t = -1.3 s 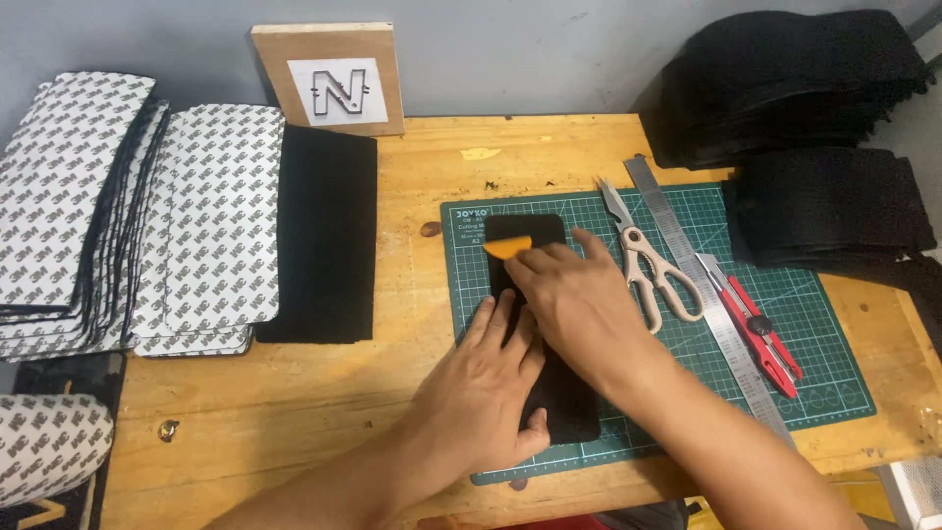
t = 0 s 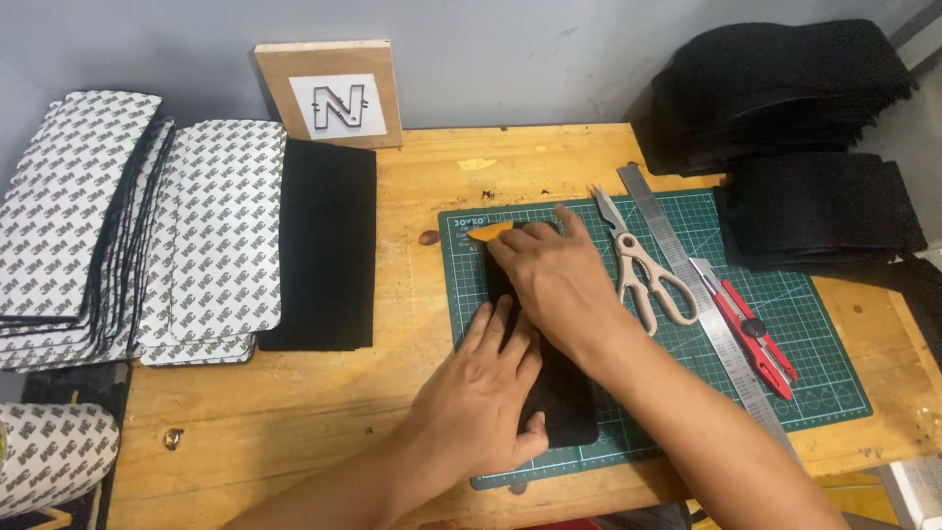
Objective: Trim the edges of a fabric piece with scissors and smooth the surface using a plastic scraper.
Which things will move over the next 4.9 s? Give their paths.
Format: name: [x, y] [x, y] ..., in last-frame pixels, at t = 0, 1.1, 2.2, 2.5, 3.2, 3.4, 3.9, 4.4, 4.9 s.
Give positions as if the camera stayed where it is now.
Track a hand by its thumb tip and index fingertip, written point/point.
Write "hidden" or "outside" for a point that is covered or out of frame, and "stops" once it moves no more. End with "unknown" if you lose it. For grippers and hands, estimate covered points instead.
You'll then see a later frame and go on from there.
orange plastic scraper: [495, 234] [537, 216] [561, 284] [550, 250] [551, 235] [517, 266] [509, 242] [524, 229] [545, 233]
black rounded fabric piece: [542, 339] [541, 332] [542, 333] [543, 332] [542, 333] [540, 334] [538, 334] [542, 333] [532, 316]
left hand: [544, 423]/[539, 332] [544, 421]/[535, 338] [544, 423]/[537, 334] [544, 421]/[535, 335] [544, 420]/[535, 335] [543, 426]/[542, 332] [544, 421]/[533, 339] [545, 395]/[531, 331] [530, 361]/[515, 308]
right hand: [514, 264]/[499, 252] [547, 243]/[538, 226] [591, 323]/[563, 296] [570, 288]/[551, 274] [572, 261]/[559, 257] [540, 299]/[516, 283] [532, 282]/[511, 262] [537, 277]/[526, 237] [544, 277]/[550, 237]

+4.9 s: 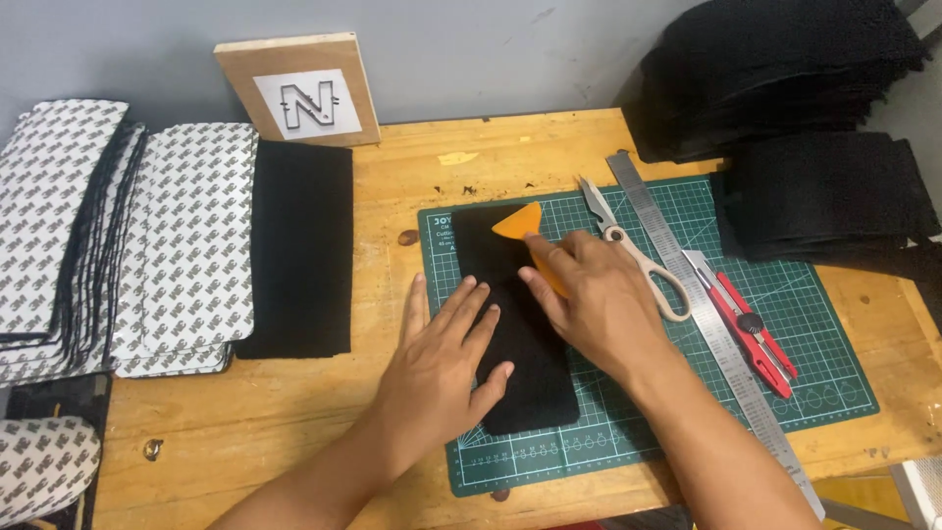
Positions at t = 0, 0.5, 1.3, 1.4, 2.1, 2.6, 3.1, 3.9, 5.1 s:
orange plastic scraper: [525, 230] [541, 330] [532, 317] [531, 302] [499, 253] [491, 235] [482, 235] [496, 211] [547, 212]
left hand: [511, 364]/[497, 308] [523, 389]/[496, 326] [527, 409]/[503, 342] [529, 409]/[501, 343] [526, 410]/[500, 353] [528, 407]/[501, 350] [528, 405]/[501, 353] [528, 404]/[502, 356] [517, 369]/[503, 329]
right hand: [525, 276]/[531, 233] [546, 380]/[548, 338] [532, 359]/[536, 325] [533, 339]/[537, 311] [498, 286]/[499, 256] [495, 264]/[497, 243] [485, 258]/[495, 264] [499, 246]/[499, 216] [546, 248]/[561, 192]

